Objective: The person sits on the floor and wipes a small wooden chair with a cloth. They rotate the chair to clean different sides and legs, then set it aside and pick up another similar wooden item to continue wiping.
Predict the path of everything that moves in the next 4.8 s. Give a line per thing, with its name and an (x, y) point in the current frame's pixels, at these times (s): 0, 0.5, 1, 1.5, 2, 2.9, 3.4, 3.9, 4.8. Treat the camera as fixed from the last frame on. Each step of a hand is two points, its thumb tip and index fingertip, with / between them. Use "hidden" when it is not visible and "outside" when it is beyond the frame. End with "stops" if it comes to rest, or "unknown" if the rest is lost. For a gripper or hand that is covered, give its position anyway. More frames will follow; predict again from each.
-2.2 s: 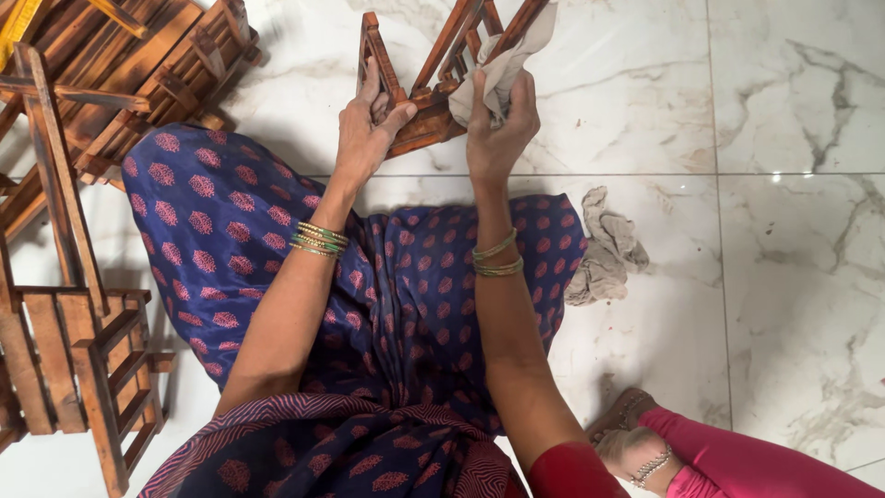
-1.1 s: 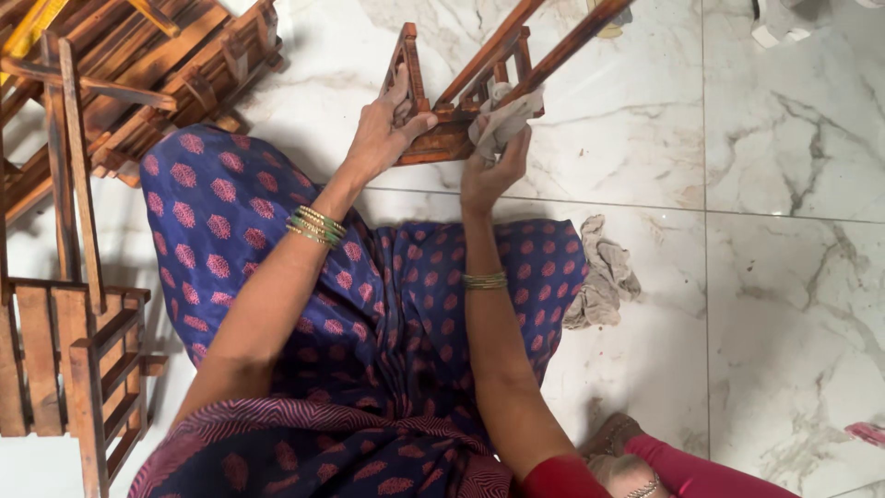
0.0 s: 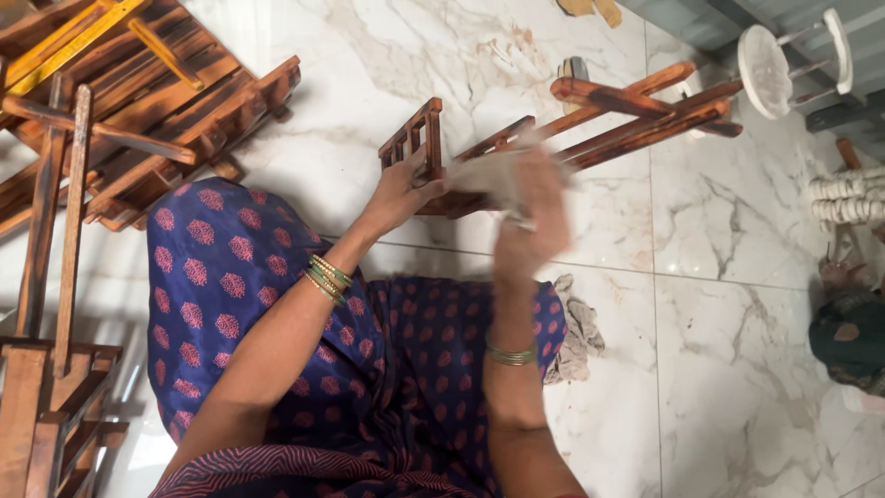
small wooden slatted chair with long poles: (495, 149) (500, 154) (483, 163) (489, 162) (485, 163) (484, 175) (483, 175) (477, 186) (459, 147)
grey-beige wiping cloth: (495, 177) (457, 175) (604, 118) (632, 146) (523, 161) (492, 210) (456, 203) (464, 255) (476, 203)
left hand: (445, 185)/(440, 148) (440, 173)/(444, 147) (438, 175)/(434, 146) (439, 176)/(430, 145) (445, 176)/(437, 144) (435, 209)/(434, 182) (427, 214)/(431, 188) (395, 167)/(422, 119) (430, 225)/(436, 204)
right hand: (524, 190)/(526, 156) (457, 213)/(448, 175) (571, 146)/(597, 136) (615, 171)/(634, 147) (531, 175)/(538, 156) (475, 223)/(504, 202) (436, 216)/(454, 206) (463, 264)/(471, 246) (467, 236)/(467, 200)

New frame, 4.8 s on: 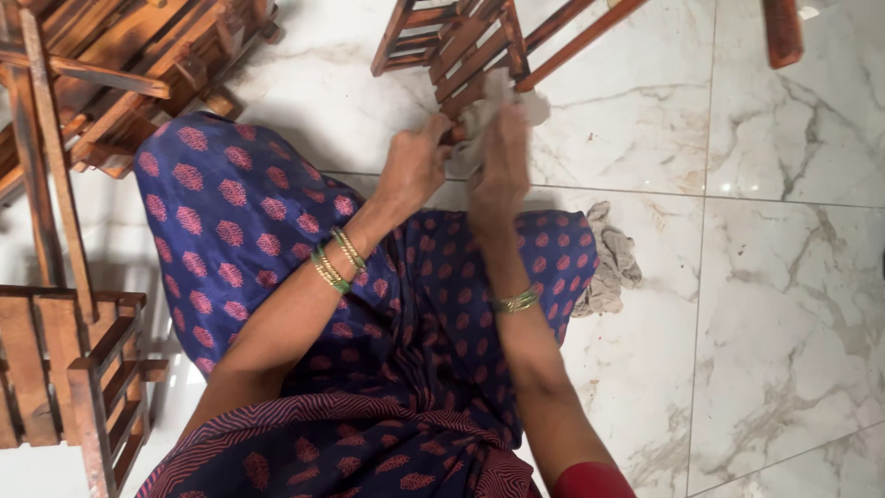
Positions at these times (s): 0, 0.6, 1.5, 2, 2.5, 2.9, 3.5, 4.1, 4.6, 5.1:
small wooden slatted chair with long poles: (473, 48) (474, 71) (469, 74) (474, 79) (473, 72) (468, 72) (469, 71) (468, 71) (474, 69) (502, 75)
grey-beige wiping cloth: (495, 118) (522, 135) (528, 138) (531, 139) (496, 149) (475, 130) (578, 169) (508, 202) (449, 231) (420, 44)
left hand: (444, 148)/(449, 122) (455, 149)/(451, 127) (449, 147)/(443, 128) (457, 146)/(450, 132) (457, 144)/(451, 121) (455, 147)/(449, 132) (472, 140)/(460, 128) (497, 157)/(481, 145) (401, 92)/(359, 27) (424, 126)/(418, 109)
right hand: (486, 158)/(484, 116) (499, 144)/(507, 136) (493, 65)/(488, 72) (534, 149)/(539, 137) (485, 184)/(488, 157) (465, 153)/(466, 125) (578, 186)/(588, 170) (475, 140)/(477, 139) (461, 213)/(465, 209) (439, 64)/(425, 20)

